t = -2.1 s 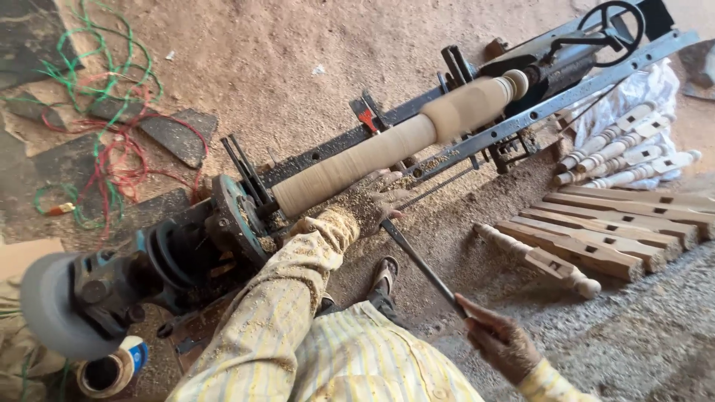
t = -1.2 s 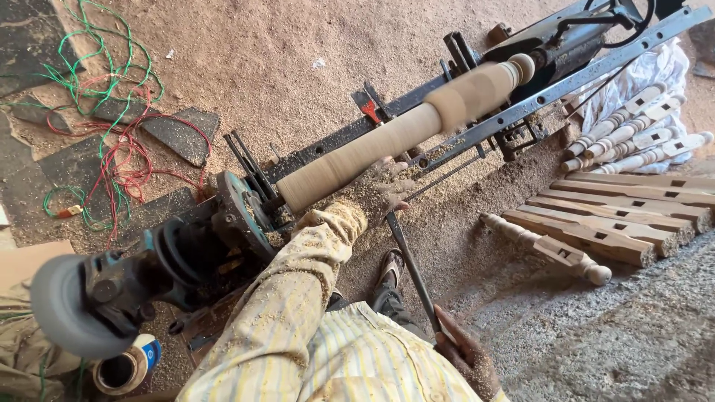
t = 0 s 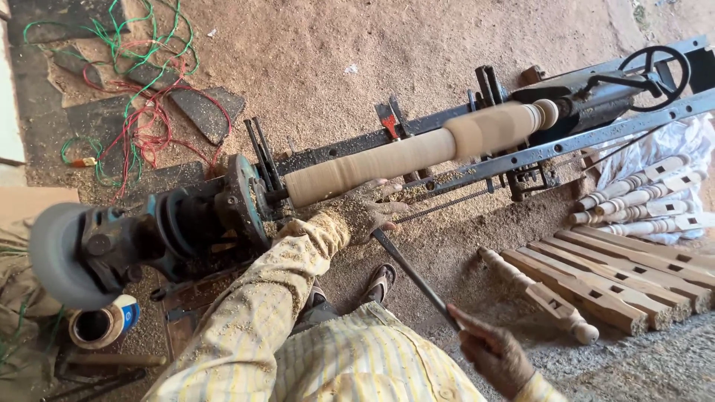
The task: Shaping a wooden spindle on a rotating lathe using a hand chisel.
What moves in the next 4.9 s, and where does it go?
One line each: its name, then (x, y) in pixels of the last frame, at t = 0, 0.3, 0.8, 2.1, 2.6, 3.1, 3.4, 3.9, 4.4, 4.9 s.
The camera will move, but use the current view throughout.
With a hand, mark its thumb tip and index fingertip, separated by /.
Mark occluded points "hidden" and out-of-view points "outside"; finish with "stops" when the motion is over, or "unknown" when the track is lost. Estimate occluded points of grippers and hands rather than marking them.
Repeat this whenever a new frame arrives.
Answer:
long metal turning chisel: (416, 277) (408, 283) (401, 283) (405, 283) (401, 282) (391, 287) (402, 285) (408, 280) (394, 288) (386, 290)
right hand: (461, 342)/(449, 310) (446, 354)/(442, 327) (417, 360)/(421, 334) (443, 354)/(437, 323) (423, 359)/(429, 329) (413, 364)/(415, 332) (431, 355)/(427, 322) (445, 342)/(435, 310) (424, 363)/(421, 330) (402, 371)/(408, 339)

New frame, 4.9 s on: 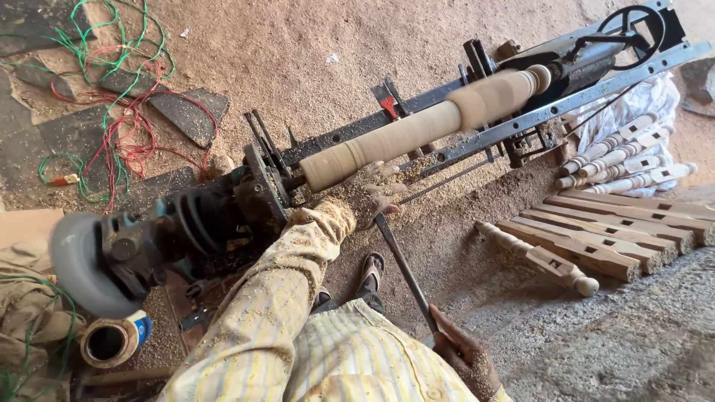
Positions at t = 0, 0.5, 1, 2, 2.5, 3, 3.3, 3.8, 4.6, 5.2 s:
long metal turning chisel: (407, 270) (409, 269) (428, 253) (404, 266) (416, 263) (428, 254) (423, 256) (410, 266) (421, 265) (424, 266)
left hand: (398, 219)/(404, 189) (401, 217)/(396, 187) (399, 215)/(394, 189) (394, 217)/(389, 189) (404, 215)/(396, 186) (385, 221)/(381, 193) (382, 228)/(380, 200) (396, 226)/(396, 195) stops
right hand: (437, 342)/(437, 312) (439, 340)/(436, 310) (473, 302)/(459, 276) (437, 333)/(436, 303) (446, 331)/(442, 302) (472, 305)/(459, 278) (465, 313)/(454, 286) (438, 336)/(439, 304) (469, 321)/(457, 290) (477, 329)/(463, 298)

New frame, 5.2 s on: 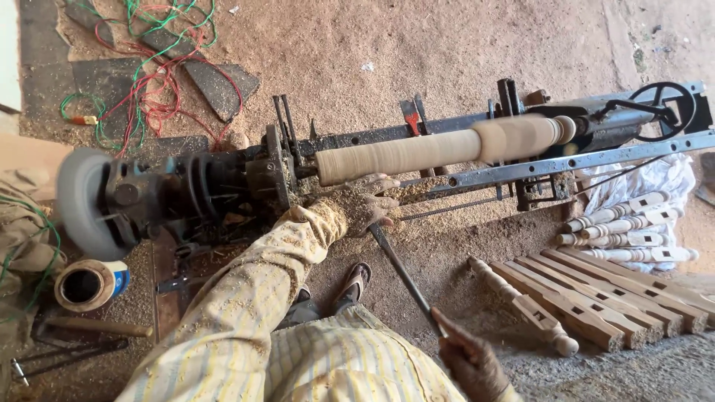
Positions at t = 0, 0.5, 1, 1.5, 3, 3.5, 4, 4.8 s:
long metal turning chisel: (404, 277) (391, 283) (390, 283) (392, 281) (392, 286) (390, 284) (387, 283) (397, 278)
right hand: (442, 350)/(436, 316) (407, 357)/(412, 330) (398, 359)/(404, 333) (418, 354)/(418, 321) (421, 351)/(419, 321) unknown

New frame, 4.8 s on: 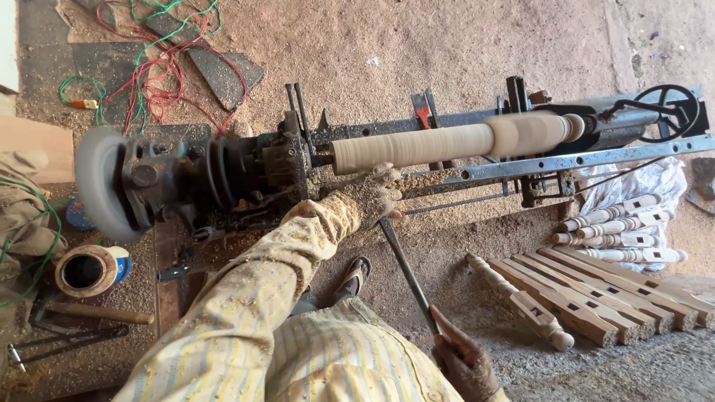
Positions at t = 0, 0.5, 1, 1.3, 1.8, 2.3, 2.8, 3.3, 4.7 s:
left hand: (400, 227)/(408, 199) (400, 224)/(404, 198) (388, 224)/(397, 199) (383, 221)/(395, 199) (390, 223)/(395, 195) (398, 224)/(401, 194) (408, 222)/(411, 193) (403, 225)/(408, 195) (417, 219)/(414, 196)
right hand: (436, 344)/(433, 312) (455, 328)/(448, 298) (459, 322)/(450, 293) (457, 319)/(448, 291) (450, 329)/(446, 299) (449, 330)/(446, 302) (445, 333)/(446, 308) (453, 330)/(446, 294) (417, 346)/(420, 317)

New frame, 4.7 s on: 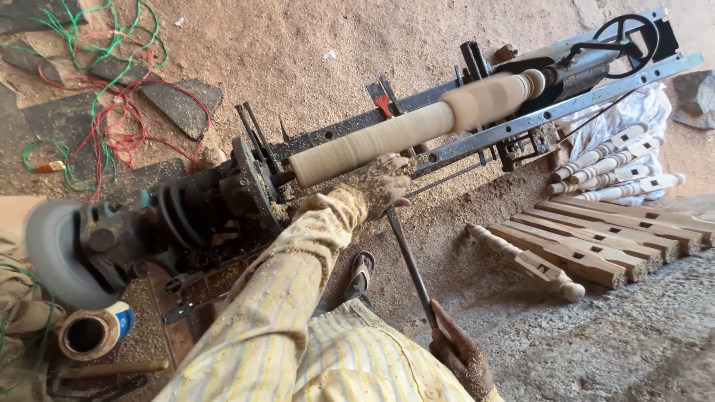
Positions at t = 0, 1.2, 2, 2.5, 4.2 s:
long metal turning chisel: (411, 266) (439, 248) (420, 265) (415, 267) (438, 254)
left hand: (410, 209)/(402, 186) (408, 213)/(399, 189) (411, 210)/(410, 182) (412, 212)/(410, 184) (425, 209)/(415, 184)
right hand: (436, 337)/(433, 308) (491, 299)/(476, 270) (453, 333)/(451, 305) (434, 336)/(436, 309) (478, 315)/(472, 284)

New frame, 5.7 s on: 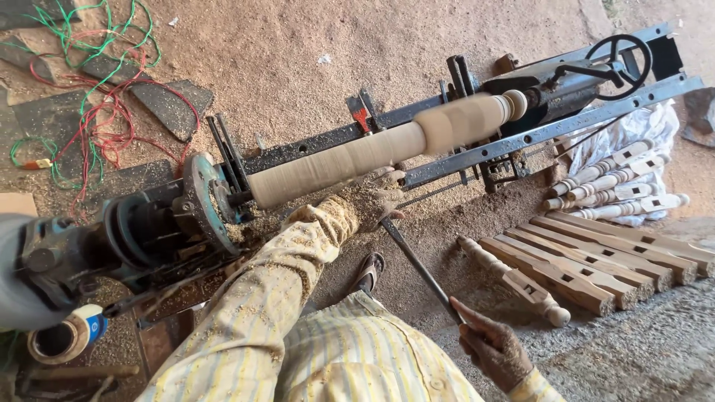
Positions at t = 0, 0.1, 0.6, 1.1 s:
long metal turning chisel: (422, 269) (426, 269) (432, 258) (407, 276)
left hand: (372, 240)/(370, 212) (372, 242)/(370, 215) (394, 226)/(390, 197) (399, 222)/(396, 194)
right hand: (461, 333)/(451, 298) (467, 328)/(456, 295) (480, 309)/(463, 282) (439, 349)/(438, 315)

